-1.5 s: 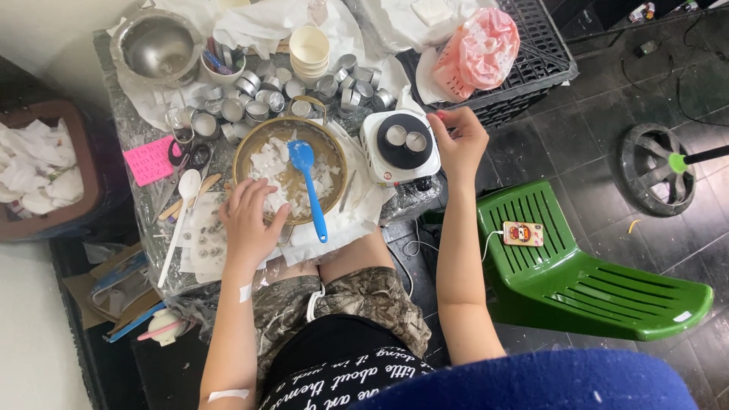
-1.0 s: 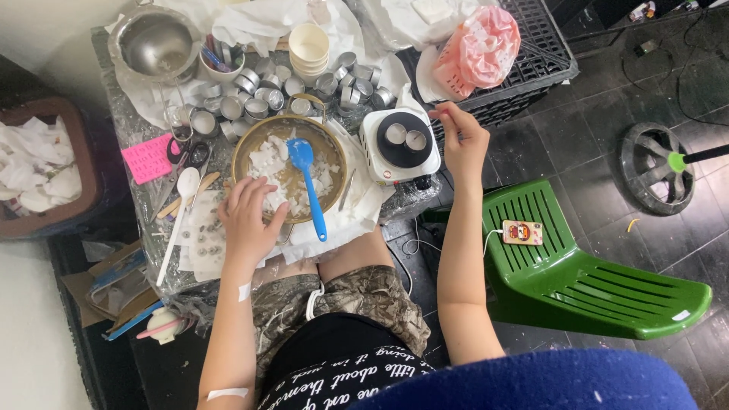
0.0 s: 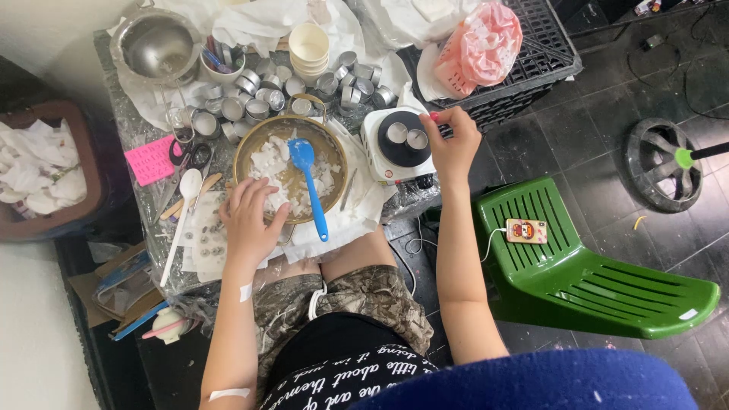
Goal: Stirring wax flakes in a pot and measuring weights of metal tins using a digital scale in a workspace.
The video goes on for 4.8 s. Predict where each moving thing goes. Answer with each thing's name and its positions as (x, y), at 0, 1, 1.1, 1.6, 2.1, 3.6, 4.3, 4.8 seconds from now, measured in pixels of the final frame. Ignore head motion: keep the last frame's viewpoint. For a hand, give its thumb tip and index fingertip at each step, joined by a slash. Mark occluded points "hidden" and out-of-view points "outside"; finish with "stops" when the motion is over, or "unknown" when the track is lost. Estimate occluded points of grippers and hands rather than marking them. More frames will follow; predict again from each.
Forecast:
thin metal needle: (431, 121) (434, 133) (434, 134) (429, 130) (404, 130) (403, 120) stops
right hand: (424, 115)/(438, 121) (459, 124)/(452, 122) (457, 125)/(452, 126) (455, 119)/(450, 121) (425, 119)/(422, 120) (410, 106)/(418, 100) (401, 110)/(414, 106) (406, 111)/(401, 104)

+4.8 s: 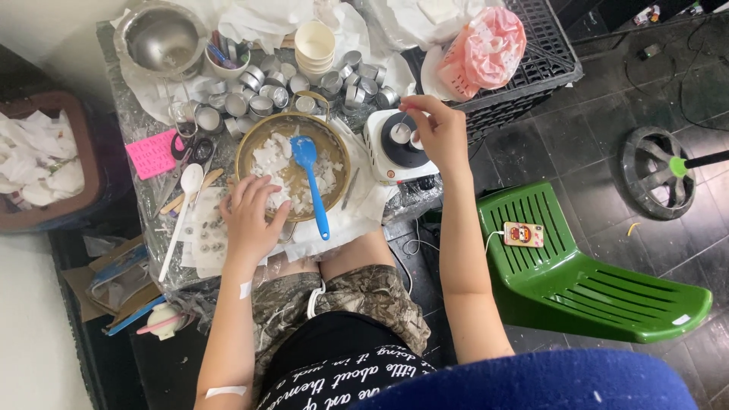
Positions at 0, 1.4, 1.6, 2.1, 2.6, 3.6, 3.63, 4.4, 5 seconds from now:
right hand: (410, 110)/(406, 103) (415, 107)/(427, 106) (411, 102)/(417, 95) (416, 109)/(416, 103) (414, 107)/(408, 94) (409, 108)/(424, 110) (409, 106)/(423, 107) (402, 104)/(417, 110) (423, 107)/(420, 99)

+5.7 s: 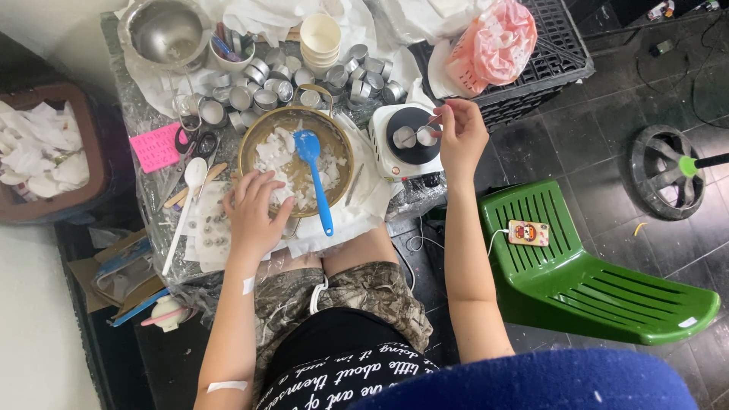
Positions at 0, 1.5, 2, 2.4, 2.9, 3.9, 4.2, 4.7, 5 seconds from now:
small metal tealight tin: (404, 138) (406, 131) (409, 132) (405, 129) (400, 126) (405, 124) (408, 123) (408, 124) (413, 126)
thin metal needle: (421, 129) (413, 136) (422, 125) (422, 122) (405, 131) (409, 122) (411, 122) (413, 123) (418, 127)
metal tweezers: (354, 184) (354, 184) (354, 184) (354, 184) (354, 184) (354, 184) (354, 184) (356, 167) (365, 156)
left hand: (292, 202)/(282, 189) (292, 202)/(281, 189) (293, 202)/(282, 190) (293, 202)/(282, 190) (292, 202)/(282, 189) (293, 202)/(282, 190) (318, 210)/(310, 193) (366, 200)/(362, 193) (364, 181)/(368, 184)
right hand: (445, 107)/(446, 103) (424, 136)/(429, 130) (440, 106)/(445, 100) (441, 106)/(449, 107) (415, 138)/(417, 131) (415, 110)/(433, 115) (419, 107)/(421, 97) (429, 109)/(430, 104) (428, 118)/(429, 108)

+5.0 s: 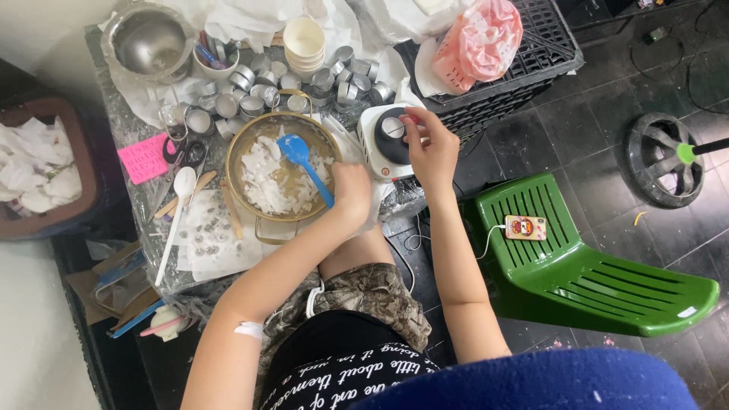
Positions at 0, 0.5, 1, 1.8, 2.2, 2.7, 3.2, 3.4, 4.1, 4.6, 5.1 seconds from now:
thin metal needle: (398, 129) (395, 138) (402, 139) hidden hidden hidden hidden hidden (410, 137) (424, 135) (427, 130)
metal tweezers: (350, 160) (366, 137) (383, 141) hidden hidden hidden hidden hidden hidden hidden hidden
left hand: (352, 185)/(355, 188) (363, 148)/(362, 141) (378, 148)/(375, 144) (371, 135)/(370, 136) (372, 137)/(369, 138) (373, 139)/(369, 138) (370, 143)/(368, 141) (370, 141)/(369, 140) (369, 135)/(368, 135) (370, 135)/(370, 135) (396, 129)/(394, 132)
right hand: (408, 119)/(407, 109) (405, 132)/(405, 121) (419, 131)/(418, 123) (417, 131)/(416, 127) (414, 133)/(415, 128) (420, 127)/(420, 124) (414, 124)/(415, 121) (413, 125)/(414, 122) (418, 124)/(420, 120) (450, 130)/(448, 122) (444, 121)/(443, 116)

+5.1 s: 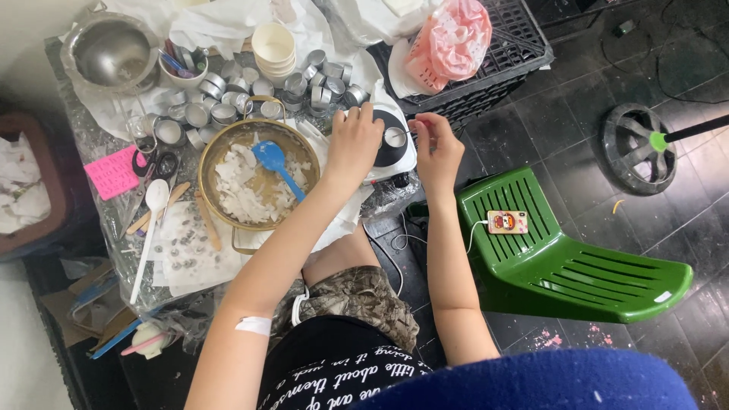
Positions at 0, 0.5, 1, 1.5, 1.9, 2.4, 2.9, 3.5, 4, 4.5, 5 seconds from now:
right hand: (420, 122)/(419, 117) (408, 120)/(410, 114) (404, 108)/(405, 104) (406, 108)/(414, 108) (409, 117)/(408, 111) (436, 113)/(430, 101) (438, 121)/(432, 118) (430, 120)/(427, 121) (424, 122)/(422, 124) (432, 122)/(430, 122) (419, 130)/(417, 128)

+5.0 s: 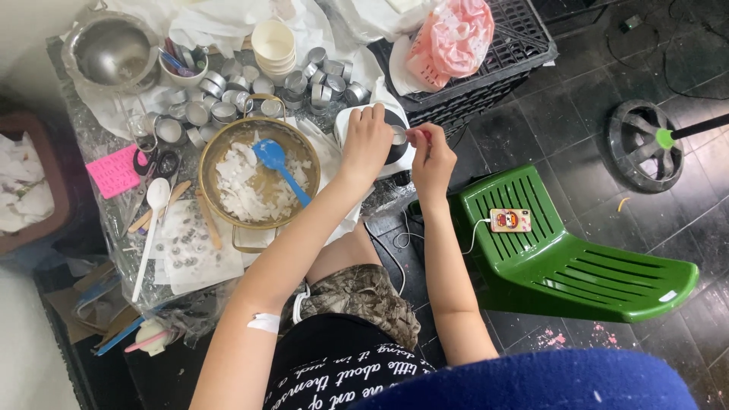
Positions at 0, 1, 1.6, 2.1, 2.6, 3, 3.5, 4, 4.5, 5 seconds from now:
thin metal needle: hidden hidden hidden (406, 133) (381, 139) stops
metal tweezers: hidden hidden hidden (345, 154) (281, 176) (276, 181) (271, 186) stops
left hand: (378, 135)/(376, 137) (379, 132)/(377, 134) (376, 131)/(376, 130) (339, 162)/(342, 153) (283, 185)/(282, 175) (280, 190)/(278, 180) (274, 192)/(272, 181) stops
right hand: (420, 130)/(418, 129) (427, 132)/(424, 131) (425, 121)/(425, 119) (440, 119)/(437, 102) (408, 127)/(402, 123) (404, 132)/(399, 129) (398, 133)/(393, 130) stops

